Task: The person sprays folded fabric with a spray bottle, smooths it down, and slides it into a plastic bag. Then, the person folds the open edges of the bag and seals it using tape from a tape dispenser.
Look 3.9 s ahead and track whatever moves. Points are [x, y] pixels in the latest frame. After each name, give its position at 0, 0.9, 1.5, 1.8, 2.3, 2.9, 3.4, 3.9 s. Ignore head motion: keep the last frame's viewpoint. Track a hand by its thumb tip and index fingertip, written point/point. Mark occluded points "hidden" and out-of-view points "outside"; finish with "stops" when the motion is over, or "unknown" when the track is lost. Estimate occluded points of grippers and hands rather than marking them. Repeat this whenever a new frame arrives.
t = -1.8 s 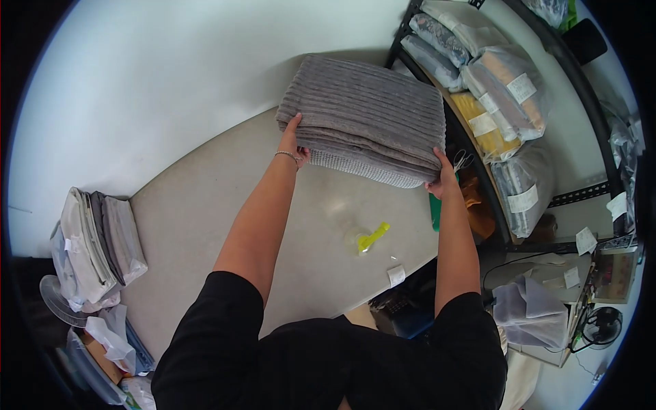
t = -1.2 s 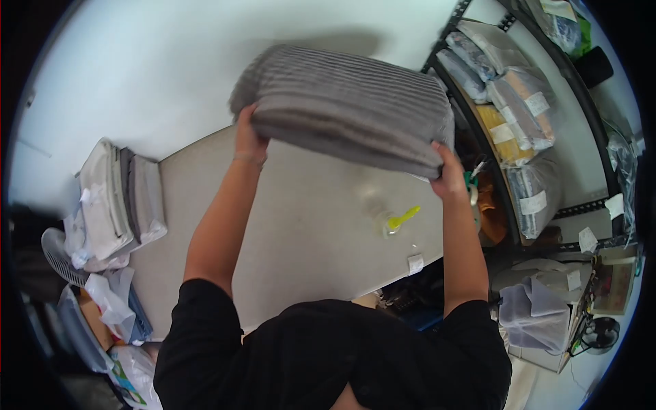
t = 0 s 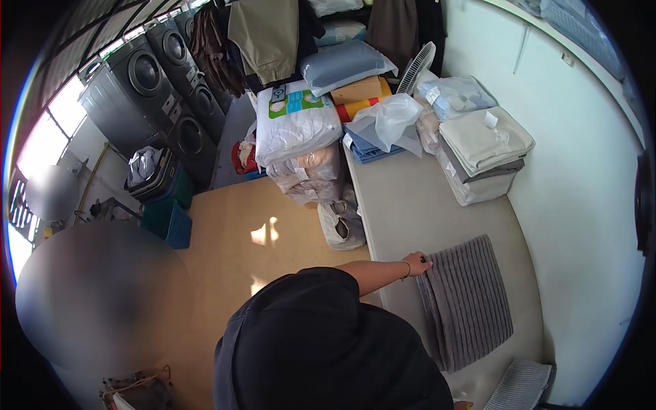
clear spray bottle with yellow trigger: hidden [447, 365] [415, 341] [404, 339] [416, 289] [438, 312] [414, 307] [412, 350]
left hand: [431, 261]/[421, 254] [428, 261]/[421, 259] [434, 256]/[427, 257] [442, 264]/[432, 264] [497, 257]/[487, 269] [515, 246]/[508, 257] [486, 249]/[479, 261] [428, 263]/[421, 262]
right hand: [474, 393]/[479, 404] [469, 348]/[468, 344] [439, 332]/[445, 334] [422, 332]/[433, 332] [409, 289]/[426, 289] [456, 321]/[461, 320] [434, 308]/[443, 305] [436, 347]/[443, 343]

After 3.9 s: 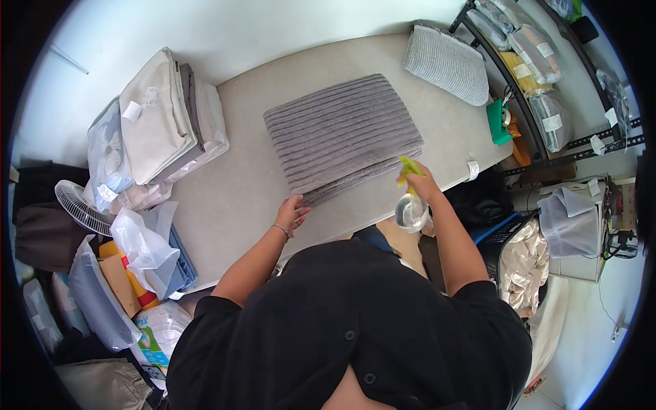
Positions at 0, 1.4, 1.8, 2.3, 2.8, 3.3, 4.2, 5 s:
clear spray bottle with yellow trigger: [411, 202] [457, 123] stops
left hand: [302, 191]/[300, 196] [288, 183]/[291, 194] [288, 184]/[292, 195] [299, 203]/[292, 207] [323, 169]/[299, 152] [311, 201]/[291, 185] [331, 111]/[317, 91] [293, 189]/[284, 192]
right hand: [404, 173]/[398, 164] [451, 114]/[462, 101] [415, 140]/[420, 140] [413, 149]/[417, 152] [389, 148]/[386, 120] [412, 161]/[408, 140] [345, 105]/[341, 83] [272, 145]/[264, 125]

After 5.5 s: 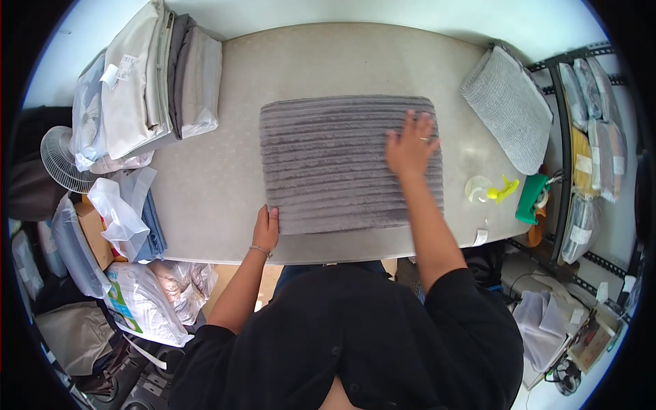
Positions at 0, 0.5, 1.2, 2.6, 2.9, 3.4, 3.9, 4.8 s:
folded gray ribbed fabric: [348, 164] [348, 164] [348, 164] [329, 187] [336, 185] [337, 180] [327, 185] [327, 187]
left hand: [275, 206]/[271, 200] [300, 201]/[295, 171] [320, 153]/[305, 120] [309, 260]/[308, 258] [362, 265]/[351, 261] [284, 231]/[268, 216] [253, 276]/[237, 259] [132, 231]/[130, 233]
right hand: [390, 129]/[414, 109] [399, 190]/[410, 164] [395, 241]/[396, 216] [408, 155]/[411, 137] [384, 138]/[425, 126] [380, 142]/[396, 118] [385, 246]/[399, 223] [331, 278]/[340, 267]

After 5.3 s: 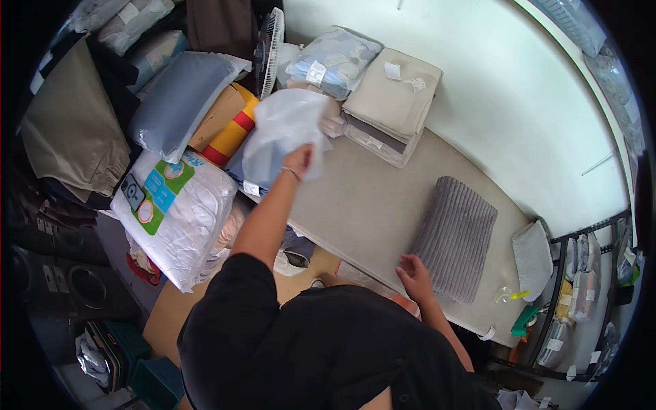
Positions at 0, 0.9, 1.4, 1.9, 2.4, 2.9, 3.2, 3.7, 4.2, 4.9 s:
translucent plastic bag: [287, 133] [368, 230] [394, 230] [434, 209] [548, 178] [518, 217] [514, 224] [492, 230] [489, 214] [490, 170]
left hand: [310, 140]/[309, 145] [349, 216]/[338, 203] [390, 261]/[401, 250] [363, 260]/[372, 242] [490, 183]/[511, 174] [485, 195]/[485, 188] [475, 217]/[472, 207] [471, 189]/[466, 187] [464, 174]/[465, 165] [451, 190]/[465, 164]
right hand: [397, 266]/[405, 255] [442, 262]/[444, 255] [409, 240]/[411, 220] [506, 167]/[498, 153] [584, 258]/[590, 245] [531, 268]/[533, 258] [522, 267]/[525, 255] [503, 286]/[503, 278] [530, 270]/[526, 262] [524, 235]/[524, 230]

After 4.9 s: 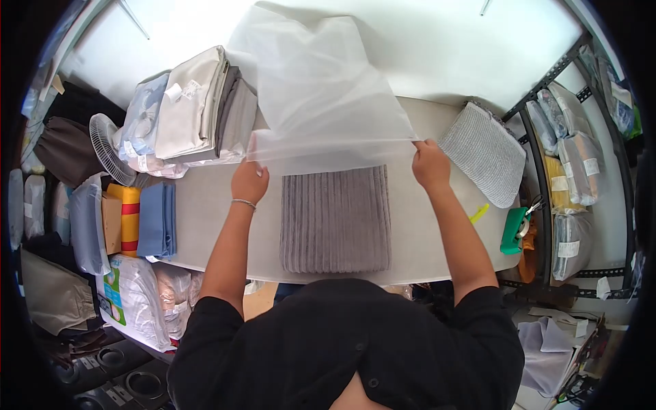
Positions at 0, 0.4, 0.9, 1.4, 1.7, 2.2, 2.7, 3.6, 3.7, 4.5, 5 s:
folded gray ribbed fabric: [335, 212] [335, 212] [335, 210] [339, 217] [339, 217] [339, 217] [339, 217] [339, 217] [339, 217] [340, 187] [350, 198]
translucent plastic bag: [323, 97] [329, 94] [330, 109] [329, 105] [330, 102] [333, 122] [333, 130] [341, 199] [343, 198] [342, 193] [350, 204]
left hand: [263, 166]/[250, 132] [281, 135]/[273, 131] [285, 143]/[277, 128] [278, 168]/[283, 153] [282, 143]/[282, 138] [283, 170]/[280, 167] [279, 173]/[279, 170] [285, 294]/[282, 283] [290, 285]/[286, 270] [283, 273]/[278, 258] [287, 292]/[287, 284]
right hand: [416, 148]/[414, 140] [392, 121]/[398, 119] [384, 142]/[387, 141] [390, 155]/[388, 147] [386, 136]/[388, 134] [391, 165]/[394, 166] [392, 169]/[390, 164] [389, 292]/[393, 286] [382, 284]/[386, 278] [391, 264]/[398, 257] [384, 288]/[385, 293]

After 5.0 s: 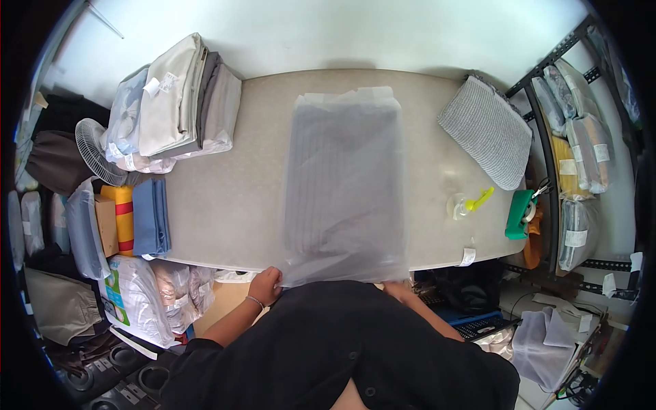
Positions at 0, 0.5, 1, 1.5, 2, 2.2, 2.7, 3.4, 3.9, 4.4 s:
folded gray ribbed fabric: [342, 181] [342, 181] [326, 167] [314, 160] [304, 164] [305, 162] [303, 155] [305, 156] [296, 152] [291, 150]
translucent plastic bag: [343, 188] [342, 188] [326, 178] [315, 176] [306, 179] [308, 177] [305, 170] [310, 162] [306, 148] [300, 152]
left hand: [280, 284]/[279, 277] [280, 285]/[275, 278] [266, 278]/[263, 274] [269, 277]/[264, 276] [255, 265]/[248, 267] [253, 268]/[254, 267] [250, 265]/[247, 265] [372, 249]/[376, 238] [391, 220]/[392, 220] [391, 220]/[391, 218]
right hand: [383, 276]/[384, 281] [370, 253]/[376, 243] [362, 225]/[367, 215] [351, 222]/[344, 214] [336, 256]/[336, 246] [302, 256]/[301, 243] [301, 233]/[304, 223] [355, 199]/[360, 195] [330, 116]/[333, 113] [355, 172]/[358, 170]

